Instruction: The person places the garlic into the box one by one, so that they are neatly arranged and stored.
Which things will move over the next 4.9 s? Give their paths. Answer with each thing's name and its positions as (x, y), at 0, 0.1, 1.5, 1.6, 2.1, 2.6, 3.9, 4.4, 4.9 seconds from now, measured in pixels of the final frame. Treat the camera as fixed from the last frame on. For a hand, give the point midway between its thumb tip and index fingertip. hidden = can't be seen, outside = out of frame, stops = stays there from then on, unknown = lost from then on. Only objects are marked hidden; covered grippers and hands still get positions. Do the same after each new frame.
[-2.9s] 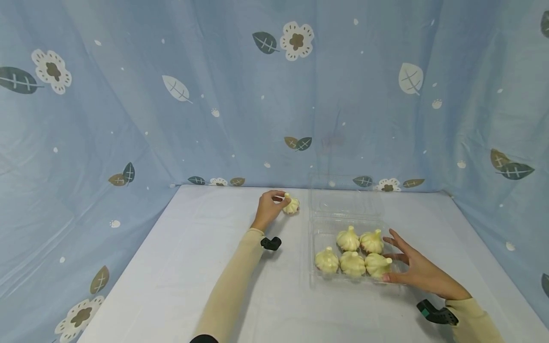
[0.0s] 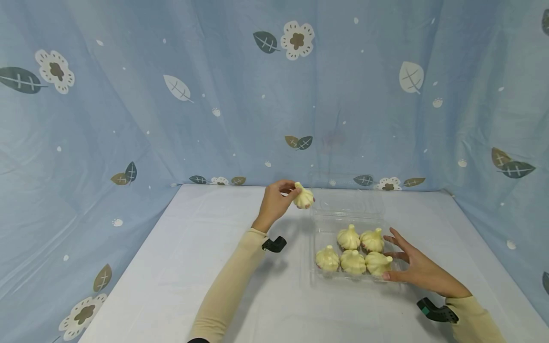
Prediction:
garlic bulb: (304, 198) (305, 198) (320, 210) (321, 211) (322, 213) (324, 216) (326, 225) (326, 231) (327, 236)
left hand: (299, 187) (300, 188) (317, 200) (318, 201) (319, 203) (322, 205) (326, 216) (328, 223) (329, 228)

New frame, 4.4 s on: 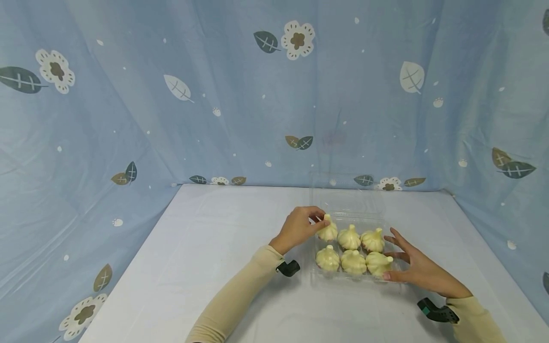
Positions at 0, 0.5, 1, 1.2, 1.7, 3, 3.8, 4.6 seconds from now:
left hand: (329, 223) (329, 228) (330, 231) (330, 232) (330, 233) (323, 218) (307, 192) (309, 196)
right hand: (388, 250) (387, 249) (387, 249) (388, 249) (389, 249) (392, 240) (409, 200) (384, 201)

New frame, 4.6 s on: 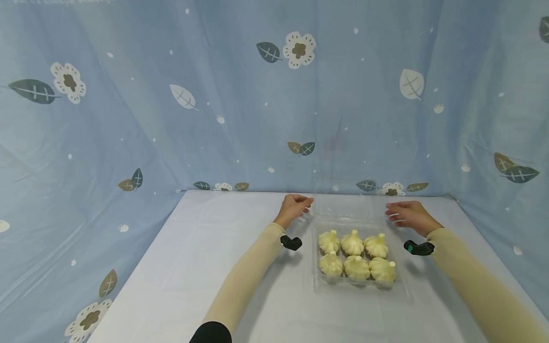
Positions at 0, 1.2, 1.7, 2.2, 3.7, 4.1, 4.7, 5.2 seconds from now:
left hand: (312, 201) (314, 202) (315, 202) (314, 200) (306, 209) (308, 213) (307, 222) (310, 232)
right hand: (387, 206) (387, 205) (391, 207) (390, 206) (394, 219) (394, 223) (396, 237) (397, 248)

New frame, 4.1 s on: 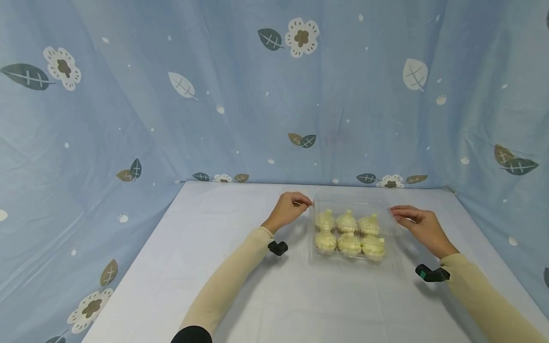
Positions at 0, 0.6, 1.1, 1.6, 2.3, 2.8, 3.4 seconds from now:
left hand: (309, 205) (308, 214) (310, 224) (307, 232) (311, 249) stops
right hand: (394, 216) (395, 229) (397, 240) (397, 244) (393, 261) stops

